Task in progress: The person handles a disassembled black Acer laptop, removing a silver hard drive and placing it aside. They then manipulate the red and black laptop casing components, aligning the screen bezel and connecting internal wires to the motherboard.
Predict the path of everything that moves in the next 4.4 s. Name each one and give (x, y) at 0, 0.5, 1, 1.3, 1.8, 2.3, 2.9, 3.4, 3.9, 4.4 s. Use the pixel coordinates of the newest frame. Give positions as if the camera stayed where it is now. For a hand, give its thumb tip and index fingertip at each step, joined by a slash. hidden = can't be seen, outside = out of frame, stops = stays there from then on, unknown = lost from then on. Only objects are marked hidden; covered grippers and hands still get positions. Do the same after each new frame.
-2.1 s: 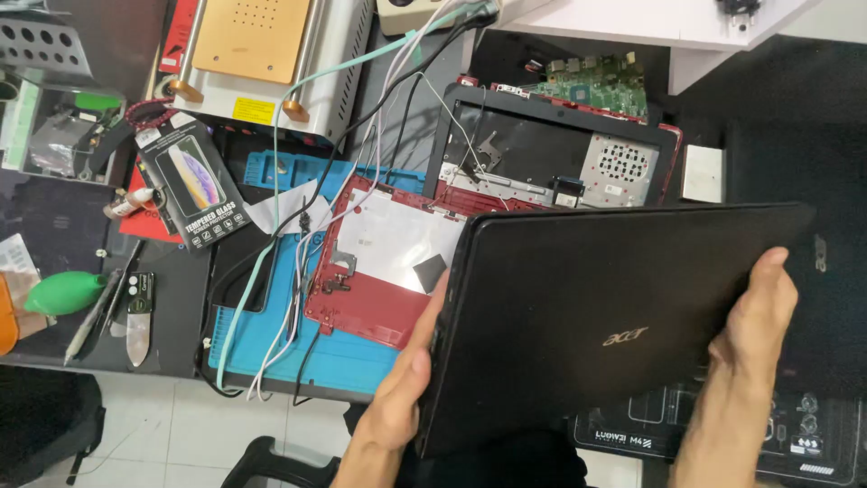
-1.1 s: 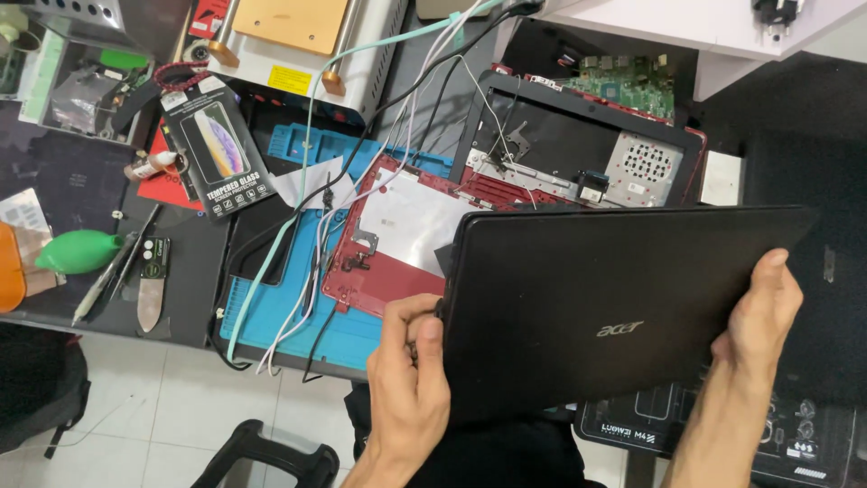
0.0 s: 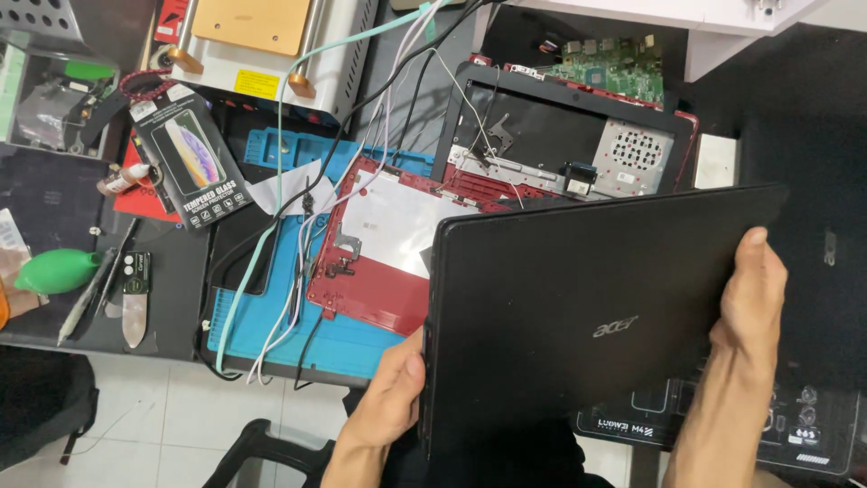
black Acer laptop: (593, 314) (585, 295) (547, 285) (556, 308) (561, 307) (569, 313) (569, 341) (561, 319) (553, 322) (549, 325)
silver optical drive with black bezel: hidden hidden hidden hidden (392, 327) (415, 338) (417, 380) (397, 322) (382, 324) (364, 330)
left hand: (416, 355)/(458, 312) (421, 318)/(449, 294) (373, 271)/(395, 273) (386, 293)/(389, 299) (375, 306)/(393, 291) (405, 338)/(431, 314) (412, 384)/(450, 362) (388, 326)/(395, 322) (371, 320)/(376, 326) (350, 320)/(357, 315)
right hand: (761, 230)/(718, 225) (750, 226)/(709, 217) (670, 297)/(661, 261) (680, 314)/(666, 282) (692, 316)/(669, 283) (703, 309)/(669, 294) (692, 318)/(672, 298) (686, 321)/(669, 297) (680, 322)/(659, 298) (692, 324)/(660, 296)

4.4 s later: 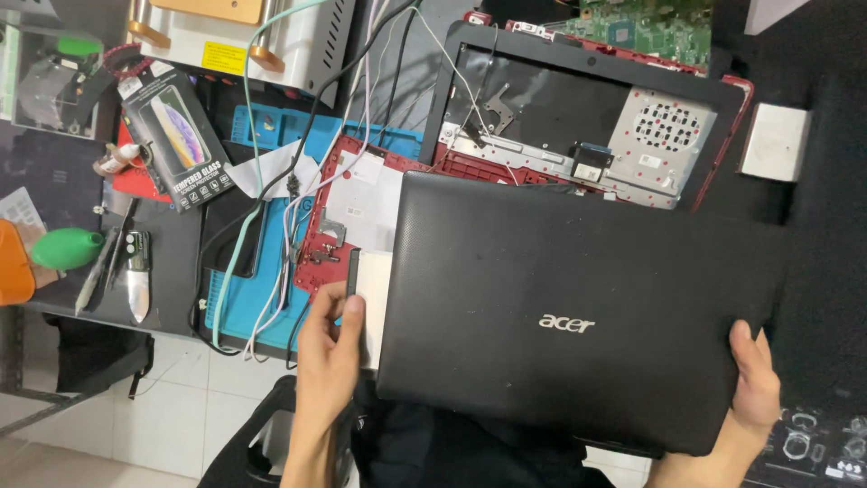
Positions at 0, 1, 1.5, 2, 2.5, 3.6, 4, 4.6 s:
black Acer laptop: (576, 312) (584, 306) (570, 322) (568, 316) (586, 296) (584, 293) (595, 292) (617, 318)
silver optical drive with black bezel: (370, 309) hidden hidden (340, 309) (209, 330) (351, 259) (362, 245) (374, 281)
left hand: (355, 299)/(364, 293) (422, 343)/(393, 281) (376, 301)/(387, 301) (289, 298)/(290, 282) (152, 317)/(181, 320) (290, 228)/(289, 213) (316, 264)/(319, 251) (327, 296)/(329, 271)
right hand: (744, 326)/(709, 289) (752, 326)/(708, 298) (729, 333)/(698, 303) (745, 330)/(695, 312) (760, 320)/(716, 287) (735, 309)/(713, 293) (743, 304)/(721, 298) (799, 355)/(753, 295)

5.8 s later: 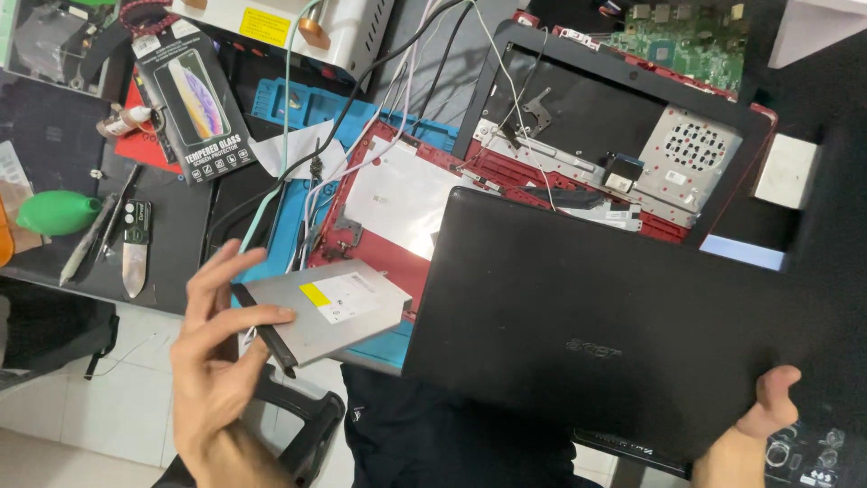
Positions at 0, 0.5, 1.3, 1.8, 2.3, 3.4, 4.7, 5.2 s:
silver optical drive with black bezel: (325, 309) (288, 325) (361, 293) (358, 291) (366, 298) (357, 315) (384, 297) (391, 301)
left hand: (265, 341)/(279, 312) (247, 354)/(245, 320) (306, 288)/(287, 255) (303, 279)/(288, 247) (319, 290)/(304, 257) (308, 304)/(294, 271) (351, 287)/(341, 247) (361, 291)/(355, 248)
right hand: (784, 369)/(729, 308) (786, 368)/(719, 327) (776, 368)/(720, 319) (783, 368)/(714, 331) (780, 370)/(733, 324) (785, 379)/(719, 328) (783, 377)/(728, 328) (786, 384)/(728, 317)

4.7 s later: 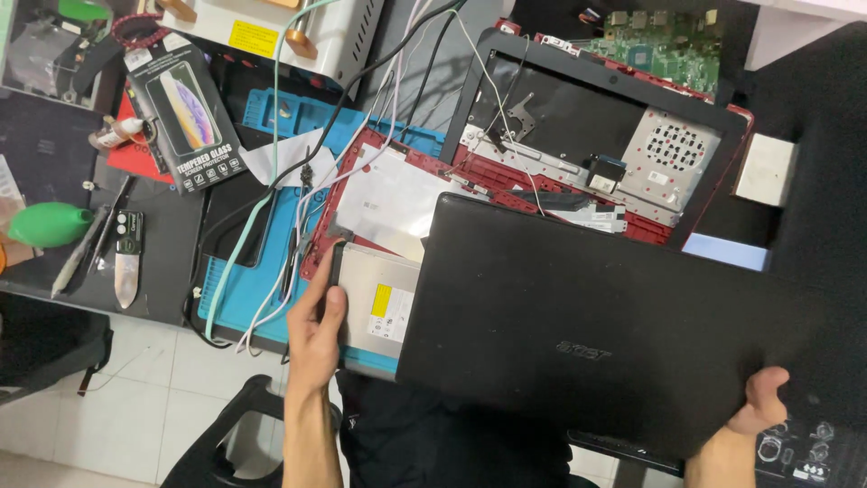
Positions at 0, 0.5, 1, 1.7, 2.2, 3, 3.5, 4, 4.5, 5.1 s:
black Acer laptop: (599, 331) (604, 332) (596, 346) (596, 338) (590, 342) (576, 343) (532, 365) (562, 381) (636, 387) outside
silver optical drive with black bezel: (375, 298) (382, 301) (368, 327) (396, 318) hidden hidden hidden hidden hidden (765, 434)
left hand: (342, 288)/(332, 249) (351, 292)/(345, 249) (331, 311)/(319, 276) (265, 316)/(296, 237) (390, 326)/(399, 248) (430, 327)/(416, 275) (340, 334)/(351, 309) (336, 392)/(368, 359) (494, 431)/(492, 348) unknown
right hand: (775, 372)/(722, 324) (776, 379)/(720, 314) (770, 381)/(706, 329) (770, 384)/(714, 326) (768, 374)/(702, 332) (753, 368)/(710, 320) (737, 388)/(709, 335) (768, 400)/(732, 353) (804, 431)/(798, 385) (820, 452)/(834, 397)

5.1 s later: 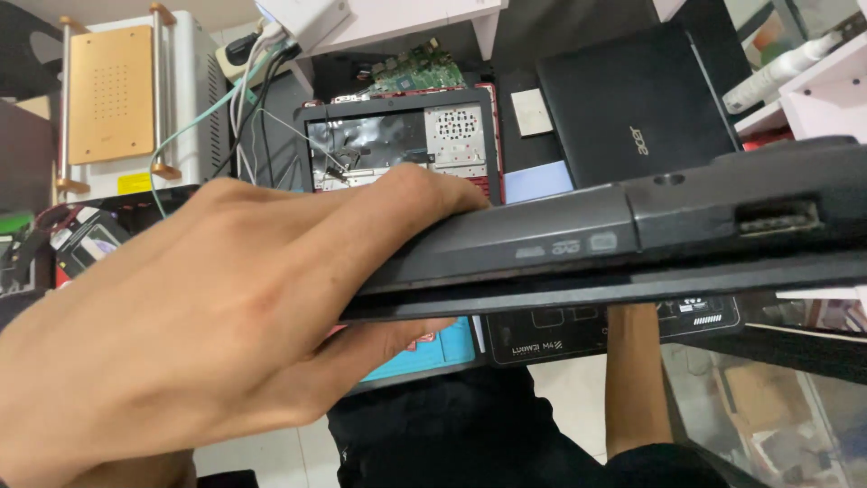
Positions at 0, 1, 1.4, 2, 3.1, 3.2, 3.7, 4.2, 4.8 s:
black Acer laptop: (583, 244) (683, 367) (629, 384) (581, 365) (605, 366) (605, 364) (589, 364) (587, 344) (587, 346)
silver optical drive with black bezel: (508, 241) (690, 378) (607, 404) (590, 393) (626, 405) (619, 402) (603, 391) (601, 364) (594, 364)
left hand: (426, 330)/(457, 199) (545, 428)/(623, 325) (539, 449)/(533, 356) (540, 442)/(481, 362) (559, 438)/(597, 414) (577, 431)/(599, 416) (562, 450)/(536, 351) (529, 388)/(521, 334) (525, 385)/(508, 330)
right hand: (644, 260)/(630, 220) (776, 420)/(785, 306) (712, 446)/(754, 360) (637, 420)/(694, 342) (642, 443)/(689, 371) (638, 442)/(666, 384) (646, 427)/(663, 344) (659, 384)/(679, 325) (662, 381)/(679, 321)

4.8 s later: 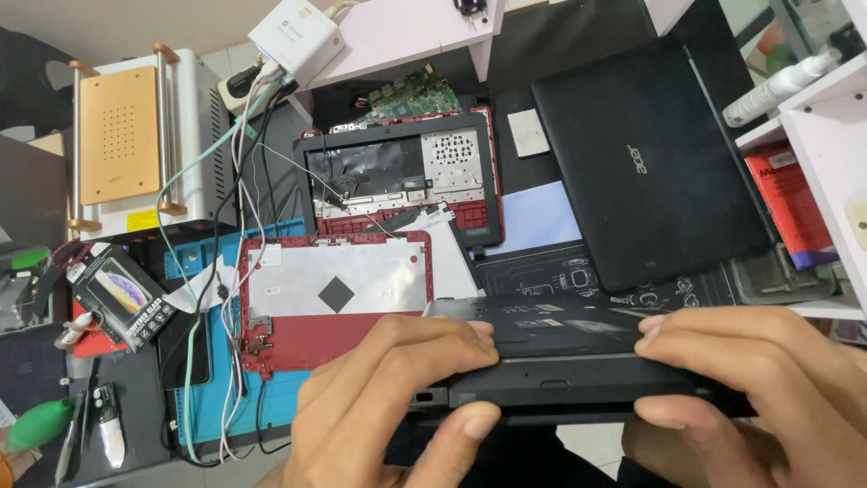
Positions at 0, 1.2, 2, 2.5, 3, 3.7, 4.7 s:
black Acer laptop: (562, 363) (549, 368) (550, 359) (545, 370) (564, 353) (610, 368) (609, 216)
silver optical drive with black bezel: (569, 382) (524, 388) (506, 376) (500, 381) (571, 356) (623, 388) hidden
left hand: (491, 404)/(472, 349) (501, 419)/(472, 379) (508, 423)/(466, 359) (481, 383)/(465, 335) (501, 414)/(489, 362) (535, 414)/(594, 387) (544, 203)/(515, 178)
right hand: (646, 399)/(663, 337) (552, 424)/(555, 362) (536, 435)/(529, 364) (544, 429)/(521, 374) (628, 405)/(686, 317) (658, 412)/(692, 359) (673, 227)/(680, 201)

